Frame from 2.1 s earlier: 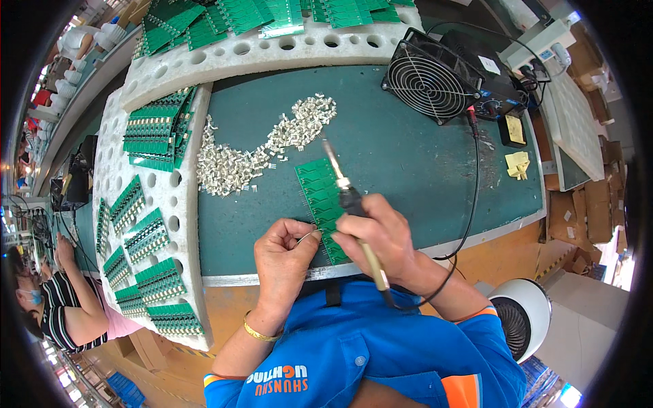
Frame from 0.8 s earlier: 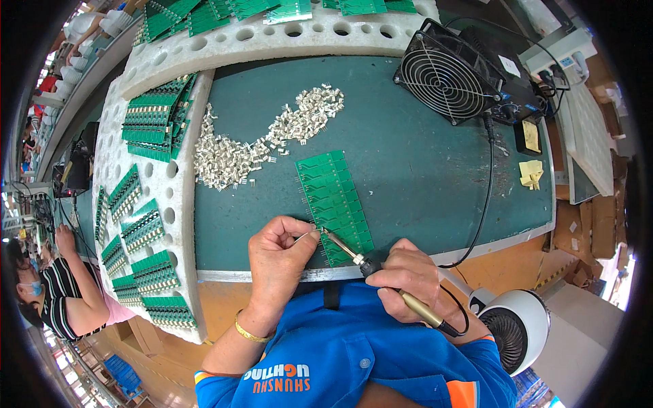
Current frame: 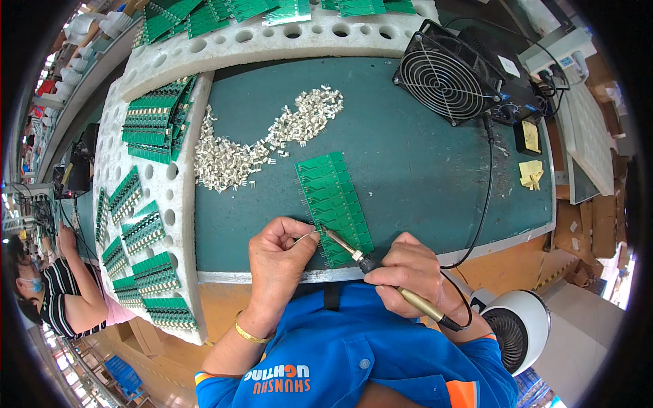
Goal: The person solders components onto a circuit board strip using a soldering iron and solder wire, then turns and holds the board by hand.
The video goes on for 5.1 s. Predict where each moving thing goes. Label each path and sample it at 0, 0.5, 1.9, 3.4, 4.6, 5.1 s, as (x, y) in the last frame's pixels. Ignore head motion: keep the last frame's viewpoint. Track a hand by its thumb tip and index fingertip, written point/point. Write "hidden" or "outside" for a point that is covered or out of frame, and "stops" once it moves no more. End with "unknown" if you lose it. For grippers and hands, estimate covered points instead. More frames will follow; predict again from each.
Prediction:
soldering iron with gold handle: (374, 269) (386, 269) (387, 263) (412, 246) (346, 199) (353, 203)
green circuit board panel: (334, 208) (334, 208) (334, 208) (334, 208) (328, 194) (328, 192)
thin solder wire: (303, 237) (303, 235) (311, 235) (292, 231) (284, 226) (285, 223)
left hand: (316, 233)/(311, 233) (314, 234)/(307, 234) (309, 239)/(297, 199) (290, 237)/(285, 218) (293, 228)/(286, 217) (293, 223)/(287, 202)
right hand: (378, 282)/(369, 278) (384, 282)/(381, 275) (390, 277)/(382, 277) (418, 270)/(415, 258) (321, 249)/(321, 212) (331, 237)/(325, 211)

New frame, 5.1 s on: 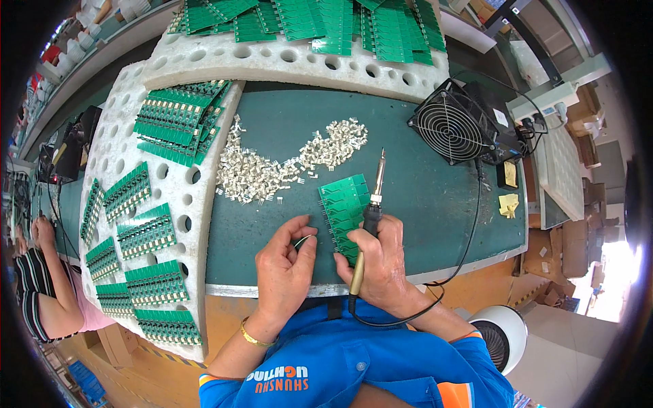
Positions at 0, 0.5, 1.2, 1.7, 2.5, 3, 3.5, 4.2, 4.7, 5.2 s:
soldering iron with gold handle: (370, 224) (372, 225) (383, 232) (383, 243) (389, 239) (387, 239) (389, 239) (387, 240) (381, 240) (380, 241)
green circuit board panel: (346, 214) (344, 214) (354, 221) (355, 225) (362, 226) (359, 226) (357, 231) (355, 233) stops
thin solder wire: (302, 240) hidden hidden hidden hidden hidden hidden (301, 218) stops
small metal connector: (280, 200) (280, 200) (280, 200) (280, 200) (280, 200) (285, 202) (325, 224) hidden hidden hidden
left hand: (311, 240)/(305, 220) (319, 223)/(319, 211) (333, 231)/(337, 226) (324, 235)/(324, 221) (270, 207)/(267, 198) (281, 204)/(279, 201) (319, 226)/(317, 214) (323, 224)/(315, 206) (318, 226)/(311, 206) (317, 227)/(311, 207)
right hand: (344, 255)/(350, 230) (343, 255)/(352, 236) (348, 264)/(364, 243) (356, 266)/(363, 256) (359, 266)/(372, 252) (357, 267)/(370, 251) (353, 273)/(373, 252) (353, 273)/(373, 253) (353, 272)/(365, 253) (354, 273)/(364, 255)

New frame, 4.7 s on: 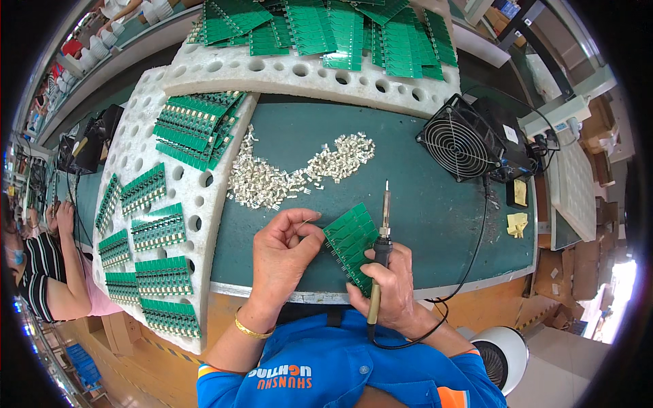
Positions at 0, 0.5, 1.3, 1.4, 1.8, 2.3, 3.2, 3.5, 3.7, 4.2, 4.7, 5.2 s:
soldering iron with gold handle: (382, 253) (380, 253) (359, 253) (357, 253) (367, 257) (367, 254) (388, 248) (384, 250) (380, 250) stops
green circuit board panel: (354, 245) (354, 246) (338, 242) (338, 243) (341, 248) (342, 245) (349, 254) stops
left hand: (321, 235)/(315, 215) (320, 236)/(315, 217) (312, 233)/(306, 211) (312, 231)/(305, 210) (312, 234)/(302, 218) (309, 234)/(301, 215) (301, 228)/(300, 228) (304, 229)/(302, 226) (304, 228)/(303, 226) (306, 230)/(305, 225) stops
right hand: (353, 282)/(363, 264) (353, 284)/(362, 266) (343, 285)/(344, 261) (343, 285)/(344, 263) (342, 294)/(351, 269) (349, 285)/(351, 266) (388, 262)/(390, 246) (382, 254)/(382, 244) (378, 255)/(377, 244) stops

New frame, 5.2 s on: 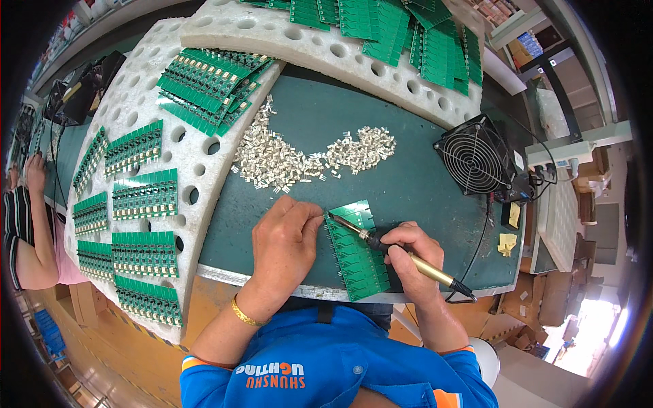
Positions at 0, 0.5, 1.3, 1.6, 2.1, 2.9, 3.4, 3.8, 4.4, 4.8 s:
soldering iron with gold handle: (386, 247) (386, 250) (383, 259) (378, 264) (380, 267) (384, 256) (383, 254) (397, 256) (394, 257) (390, 259)
thin solder wire: hidden hidden (322, 217) (322, 218) (322, 220) (300, 218) (301, 217) (297, 216) (308, 224) (308, 231)
left hand: (313, 217)/(315, 213) (314, 219)/(316, 215) (314, 223)/(315, 214) (315, 223)/(316, 212) (315, 223)/(315, 212) (298, 219)/(289, 223) (299, 219)/(290, 223) (293, 216)/(288, 224) (303, 228)/(298, 230) (309, 232)/(303, 233)
right hand: (384, 251)/(383, 240) (384, 254)/(384, 242) (379, 270)/(382, 253) (372, 278)/(377, 257) (372, 279)/(379, 262) (376, 268)/(382, 250) (376, 264)/(380, 248) (393, 265)/(395, 249) (392, 268)/(393, 254) (388, 265)/(387, 255)

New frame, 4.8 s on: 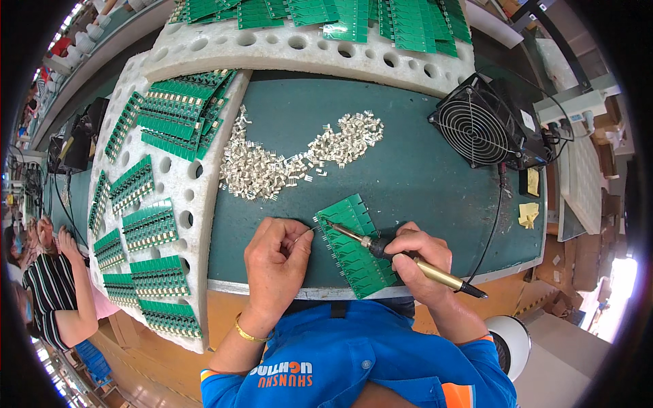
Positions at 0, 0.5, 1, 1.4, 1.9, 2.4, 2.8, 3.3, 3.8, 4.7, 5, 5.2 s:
soldering iron with gold handle: (392, 253) (389, 251) (388, 251) (387, 252) (398, 247) (382, 228) (392, 229) (442, 235) (450, 237) (419, 197) (413, 192) (410, 189)
green circuit board panel: (355, 246) (355, 246) (355, 246) (355, 246) (355, 246) (349, 244) (351, 245) (372, 250) (377, 245) (360, 217) stops
thin solder wire: (306, 233) (307, 234) (307, 235) (307, 234) (304, 221) (300, 216) (298, 209) hidden hidden hidden hidden hidden
left hand: (307, 234)/(301, 235) (311, 234)/(306, 234) (313, 234)/(307, 234) (312, 233)/(307, 233) (300, 227)/(293, 229) (297, 217)/(292, 223) (296, 212)/(293, 216) (320, 220)/(324, 206) (325, 197)/(328, 185) (329, 195)/(324, 180) (333, 199)/(327, 181) (337, 203)/(329, 180)
right hand: (389, 261)/(388, 249) (386, 259)/(385, 249) (386, 258)/(386, 249) (385, 258)/(385, 249) (399, 265)/(397, 246) (357, 262)/(368, 235) (369, 248)/(379, 234) (400, 250)/(432, 240) (402, 248)/(440, 252) (381, 218)/(411, 201) (376, 214)/(405, 190) (374, 213)/(400, 188)

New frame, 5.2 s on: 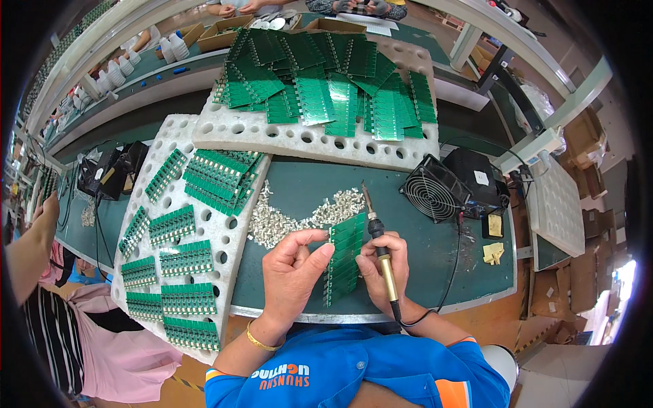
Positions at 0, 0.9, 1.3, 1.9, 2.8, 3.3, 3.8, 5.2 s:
soldering iron with gold handle: (380, 241) (377, 242) (373, 241) (371, 242) (382, 257) (382, 267) (364, 296) (362, 298)
green circuit board panel: (345, 257) (361, 265) (360, 265) (355, 265) (341, 270) (339, 281) (335, 285) (333, 285)
left hand: (330, 247)/(326, 234) (356, 256)/(351, 232) (354, 254)/(349, 229) (341, 247)/(340, 228) (314, 253)/(313, 243) (311, 260)/(309, 255) (307, 263)/(304, 259) (307, 265)/(304, 260)
right hand: (355, 257)/(373, 240) (360, 254)/(371, 238) (358, 253)/(368, 237) (355, 254)/(364, 237) (363, 268)/(374, 259) (363, 279)/(372, 270) (368, 312)/(359, 300) (364, 308)/(356, 302)

